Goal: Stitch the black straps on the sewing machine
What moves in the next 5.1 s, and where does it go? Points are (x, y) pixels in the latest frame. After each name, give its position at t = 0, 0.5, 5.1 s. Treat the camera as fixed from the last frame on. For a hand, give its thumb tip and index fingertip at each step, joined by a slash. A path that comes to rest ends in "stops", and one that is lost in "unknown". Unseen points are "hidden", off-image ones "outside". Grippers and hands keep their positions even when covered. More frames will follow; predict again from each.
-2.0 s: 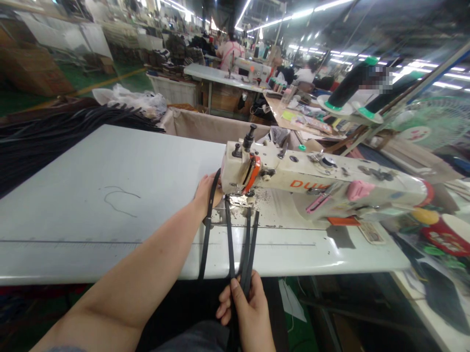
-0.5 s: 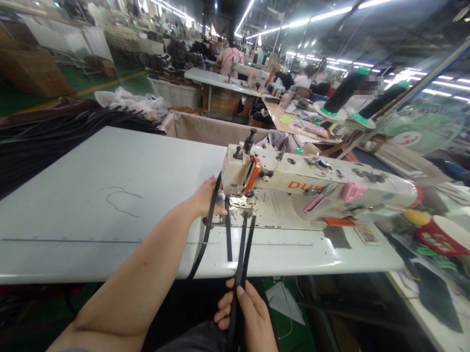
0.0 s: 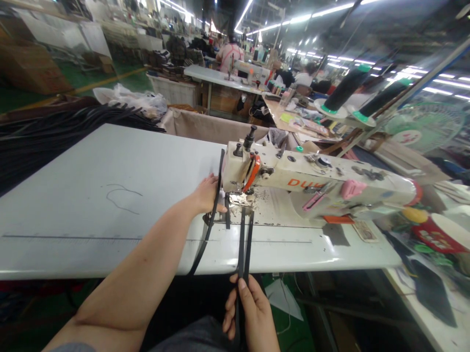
black strap: (228, 211) (227, 198) hidden
left hand: (223, 210)/(226, 182) (223, 203)/(223, 181) (223, 198)/(223, 179)
right hand: (239, 277)/(231, 280) (239, 275)/(231, 281) (234, 285)/(227, 287)

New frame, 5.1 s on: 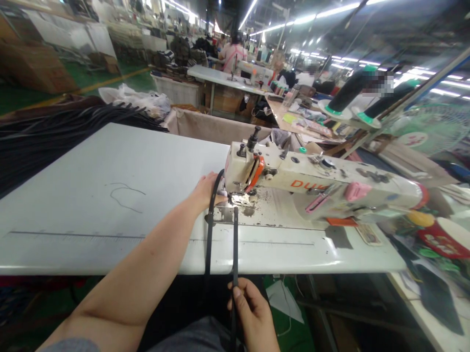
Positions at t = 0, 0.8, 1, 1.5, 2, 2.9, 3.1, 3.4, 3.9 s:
chain of stitched black straps: (210, 221) (209, 221) (211, 220) (211, 222) (210, 222) (217, 218) (221, 216) (218, 215) (214, 216)
few black straps: (236, 259) (231, 248) (231, 246) (231, 247) (230, 241) (229, 210) (229, 200) hidden hidden
left hand: (225, 198)/(225, 179) (226, 189)/(232, 181) (225, 186)/(228, 185) (223, 186)/(228, 184) (225, 210)/(230, 181) (226, 211)/(228, 183) (225, 208)/(228, 183) (224, 200)/(224, 181) (215, 181)/(217, 170)
right hand: (235, 286)/(228, 287) (233, 270)/(232, 256) (232, 267)/(231, 253) (232, 267)/(233, 253) (234, 270)/(234, 253) stops

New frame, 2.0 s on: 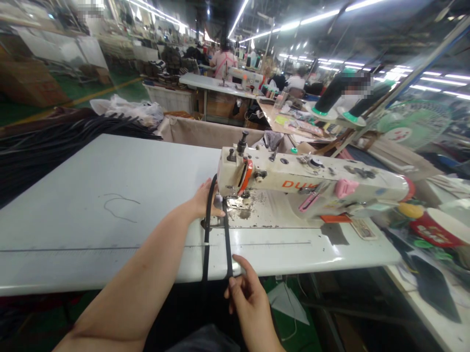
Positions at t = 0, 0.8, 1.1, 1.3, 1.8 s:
chain of stitched black straps: (207, 227) (214, 222) (218, 220) (215, 220) (210, 220)
few black straps: (228, 244) (225, 214) (225, 204) hidden hidden
left hand: (222, 214)/(225, 185) (222, 215)/(224, 187) (221, 212)/(223, 187) (220, 204)/(219, 185) (209, 186)/(211, 175)

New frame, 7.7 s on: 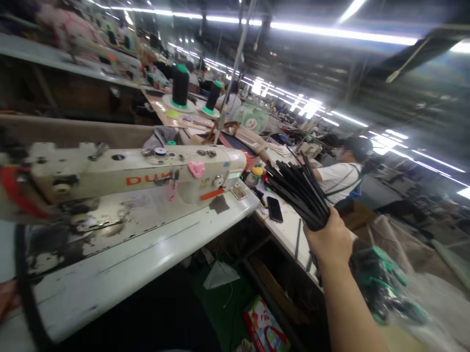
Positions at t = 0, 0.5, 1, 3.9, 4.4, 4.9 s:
chain of stitched black straps: hidden hidden (35, 284) (23, 252) stops
large bundle of black straps: (303, 196) (179, 236) (181, 208) (185, 229) (179, 223) (179, 216)
right hand: (309, 221)/(327, 207) (217, 237)/(211, 215) (201, 221)/(201, 208) (230, 240)/(226, 226) (215, 232)/(213, 221) (215, 225)/(211, 219)

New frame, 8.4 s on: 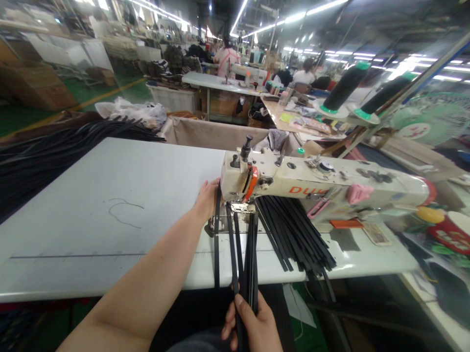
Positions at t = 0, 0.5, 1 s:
left hand: (224, 191)/(229, 188) (227, 194)/(229, 192) (224, 215)/(227, 193)

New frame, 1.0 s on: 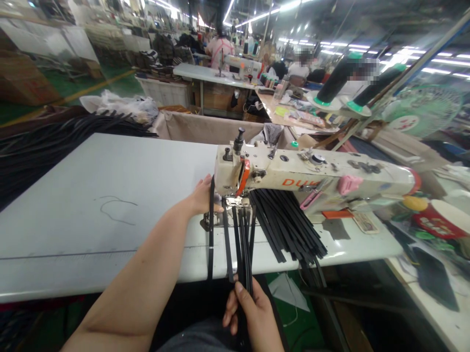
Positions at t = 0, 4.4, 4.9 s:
right hand: (237, 279)/(231, 281) (237, 286)/(235, 290) (240, 284)/(232, 285)

